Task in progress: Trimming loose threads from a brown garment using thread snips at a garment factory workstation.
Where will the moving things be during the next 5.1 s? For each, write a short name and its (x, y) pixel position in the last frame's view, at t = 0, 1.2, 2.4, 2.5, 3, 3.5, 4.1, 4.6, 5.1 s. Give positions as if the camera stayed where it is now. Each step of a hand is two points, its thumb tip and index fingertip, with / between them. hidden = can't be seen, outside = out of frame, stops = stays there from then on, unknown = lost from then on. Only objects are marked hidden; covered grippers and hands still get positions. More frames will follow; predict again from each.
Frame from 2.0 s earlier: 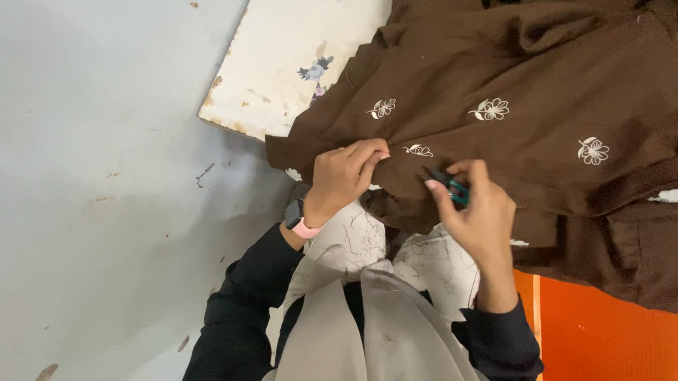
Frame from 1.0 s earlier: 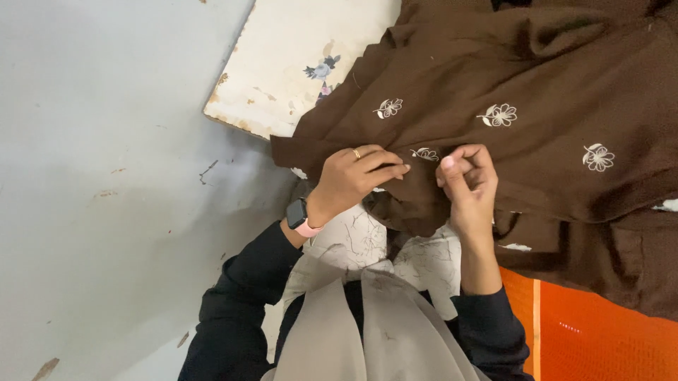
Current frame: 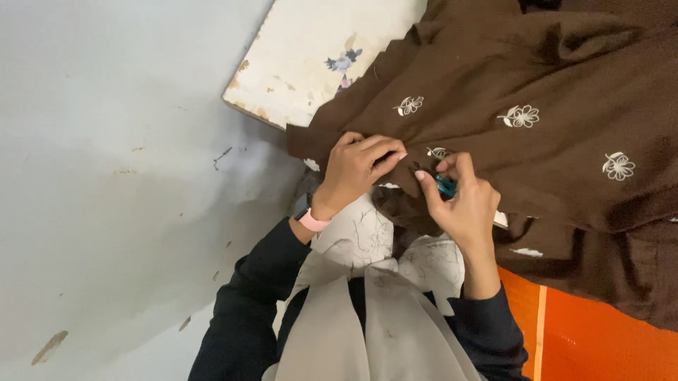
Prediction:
brown garment with white embroidered flowers: (530, 138) (531, 134) (564, 146) (566, 146) (564, 146) (556, 145) (554, 146) (566, 149) (619, 162)
teal and black thread snips: (441, 183) (439, 185) (474, 253) (482, 255) (485, 258) (474, 257) (514, 240) (513, 254) hidden
left hand: (405, 157)/(405, 150) (395, 169)/(391, 163) (440, 236)/(431, 206) (445, 239)/(436, 209) (453, 229)/(444, 212) (454, 237)/(439, 215) (443, 237)/(446, 224) (441, 246)/(435, 228) (435, 262)/(427, 261)
right hand: (419, 178)/(444, 172) (420, 173)/(442, 173) (456, 244)/(482, 241) (463, 245)/(488, 244) (466, 239)/(485, 240) (454, 241)/(472, 234) (480, 226)/(491, 226) (489, 239)/(485, 240) outside

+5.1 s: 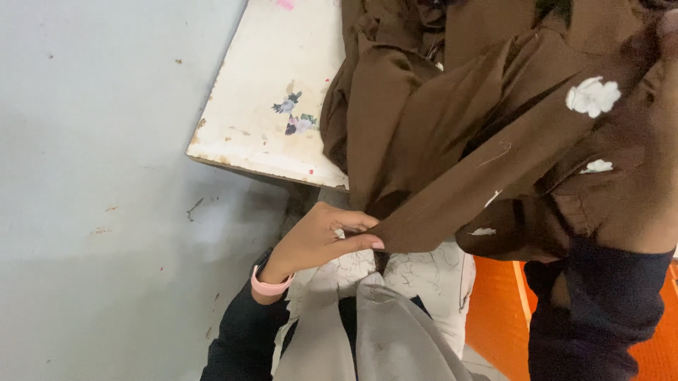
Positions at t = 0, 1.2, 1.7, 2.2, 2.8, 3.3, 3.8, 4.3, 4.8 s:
brown garment with white embroidered flowers: (487, 127) (515, 116) (522, 114) (518, 115) (516, 115) stops
teal and black thread snips: hidden (530, 198) (504, 210) (482, 208) (503, 222) (464, 210) (476, 218) (491, 223) (522, 216)
left hand: (382, 243)/(379, 246) (460, 205)/(422, 195) (460, 209)/(437, 193) (450, 215)/(429, 193) (451, 217)/(417, 200) (452, 212)/(408, 198) (453, 215)/(412, 198) (457, 220)/(418, 202) (443, 214)/(407, 204)
right hand: (676, 22)/outside (505, 184)/(538, 170) (494, 205)/(506, 198) (495, 210)/(494, 205) (482, 212)/(487, 200) (467, 210)/(474, 200) (477, 216)/(483, 205) (482, 218)/(486, 205) (520, 213)/(513, 199)

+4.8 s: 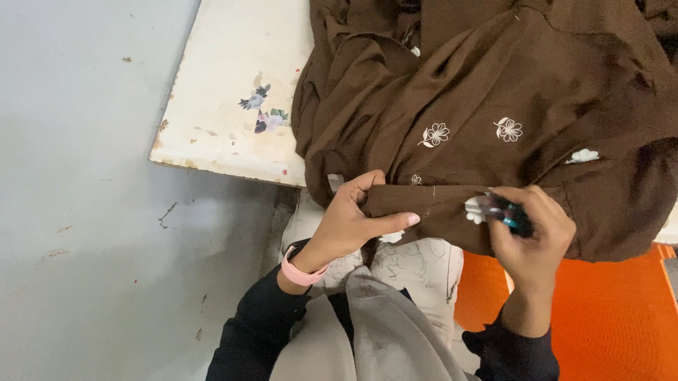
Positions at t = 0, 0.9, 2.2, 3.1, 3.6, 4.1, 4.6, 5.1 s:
brown garment with white embroidered flowers: (490, 112) (487, 117) (487, 118) (486, 117) (488, 116) (489, 130) (485, 118) (487, 121)
teal and black thread snips: (502, 214) (445, 224) (442, 229) (503, 229) (539, 213) (565, 142) (441, 223) (432, 233)
left hand: (416, 219)/(379, 210) (420, 238)/(384, 224) (420, 242)/(381, 231) (402, 236)/(366, 231) (379, 210)/(374, 201) (426, 316)/(423, 305) (416, 254)/(421, 190) (428, 268)/(437, 195)
right hand: (500, 210)/(493, 196) (448, 226)/(459, 217) (445, 231)/(455, 220) (499, 233)/(484, 205) (520, 199)/(520, 194) (556, 135)/(545, 88) (452, 225)/(464, 218) (461, 231)/(445, 229)

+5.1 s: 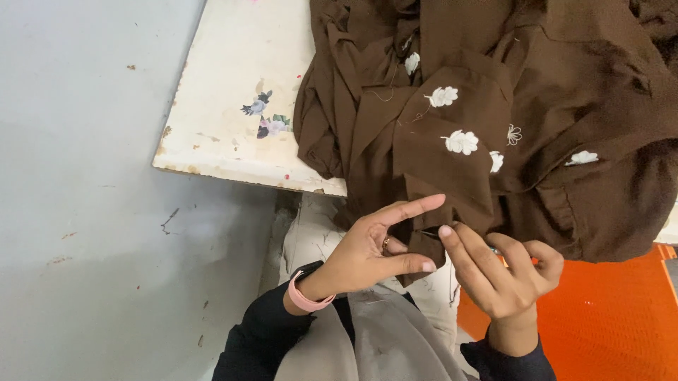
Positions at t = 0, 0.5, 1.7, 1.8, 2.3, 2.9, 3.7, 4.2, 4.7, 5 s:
brown garment with white embroidered flowers: (487, 123) (485, 124) (477, 129) (477, 129) (471, 131) (448, 134) (446, 104) (456, 118) (467, 118) (453, 146)
teal and black thread snips: (434, 234) (432, 233) (421, 244) (422, 245) (417, 243) (583, 180) (626, 142) (652, 119) (547, 231) (505, 275)
left hand: (431, 268)/(439, 196) (431, 274)/(439, 197) (391, 233)/(388, 196) (392, 235)/(388, 195) (385, 232)/(378, 191) (149, 164)/(107, 146) (162, 91)/(138, 61) (215, 132)/(179, 108) (221, 154)/(209, 125) (215, 170)/(206, 141)
right hand: (464, 231)/(447, 230) (459, 233)/(444, 228) (406, 242)/(418, 233) (406, 243)/(416, 232) (401, 237)/(406, 230) (553, 160)/(612, 135) unknown

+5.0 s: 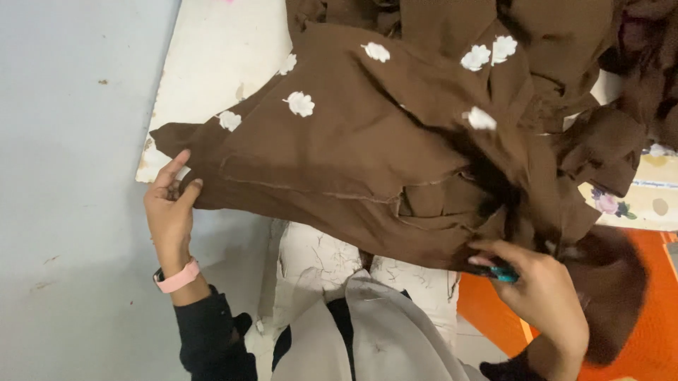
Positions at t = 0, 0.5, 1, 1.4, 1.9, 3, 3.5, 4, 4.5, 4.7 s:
brown garment with white embroidered flowers: (440, 143) (424, 148) (424, 150) (415, 151) (413, 150) (409, 148) (402, 150) (400, 151) (391, 153) (388, 152)
teal and black thread snips: (498, 273) (406, 234) (414, 259) (417, 244) (425, 239) (399, 248) (384, 235) (367, 232) (338, 233) (332, 228)
left hand: (197, 181)/(186, 151) (203, 175)/(178, 150) (389, 225)/(387, 219) (369, 213)/(371, 215) (365, 219)/(363, 219) (344, 239)/(352, 242) (330, 210)/(327, 197) (316, 207)/(323, 209) (317, 213)/(311, 218) (317, 213)/(308, 218)
right hand: (502, 276)/(475, 250) (382, 234)/(393, 225) (396, 232)/(394, 232) (393, 248)/(413, 231) (406, 232)/(419, 232) (393, 247)/(409, 249) (361, 241)/(380, 224) (355, 232)/(367, 220) (334, 234)/(344, 228) (330, 229)/(338, 226)

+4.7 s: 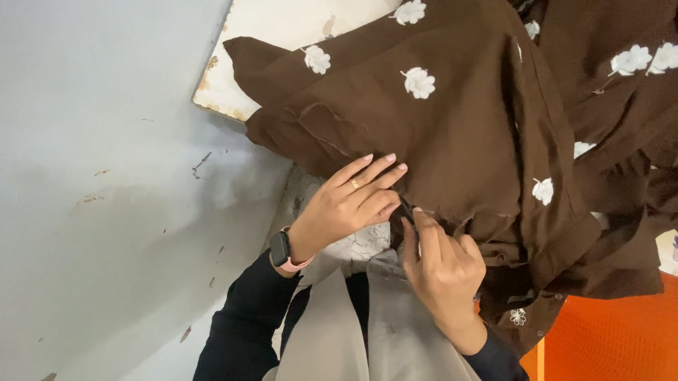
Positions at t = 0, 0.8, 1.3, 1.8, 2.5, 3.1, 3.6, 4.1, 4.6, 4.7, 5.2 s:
brown garment with white embroidered flowers: (502, 150) (491, 152) (480, 146) (480, 140) (523, 128) (538, 135) (557, 146) (563, 150) (560, 150) (560, 149) (555, 146)
teal and black thread snips: (411, 217) (400, 198) (319, 132) (330, 143) (573, 211) (591, 218) (556, 267) (508, 277) (493, 277) (490, 277) (507, 246)
left hand: (399, 197)/(386, 199) (302, 117)/(286, 103) (279, 107)/(286, 114) (271, 131)/(247, 114) (361, 179)/(370, 182) (395, 253)/(378, 251) (414, 236)/(387, 241) (437, 257)/(408, 256) (446, 267)/(420, 262) (446, 266)/(420, 262) (458, 273)/(454, 221)
right hand: (408, 218)/(419, 217) (390, 196)/(406, 180) (304, 142)/(316, 127) (322, 156)/(326, 128) (551, 185)/(555, 188) (573, 199)/(576, 197) (536, 260)/(562, 249) (506, 280)/(513, 258) (492, 281)/(506, 262) (490, 280)/(500, 262) (470, 238)/(467, 236)

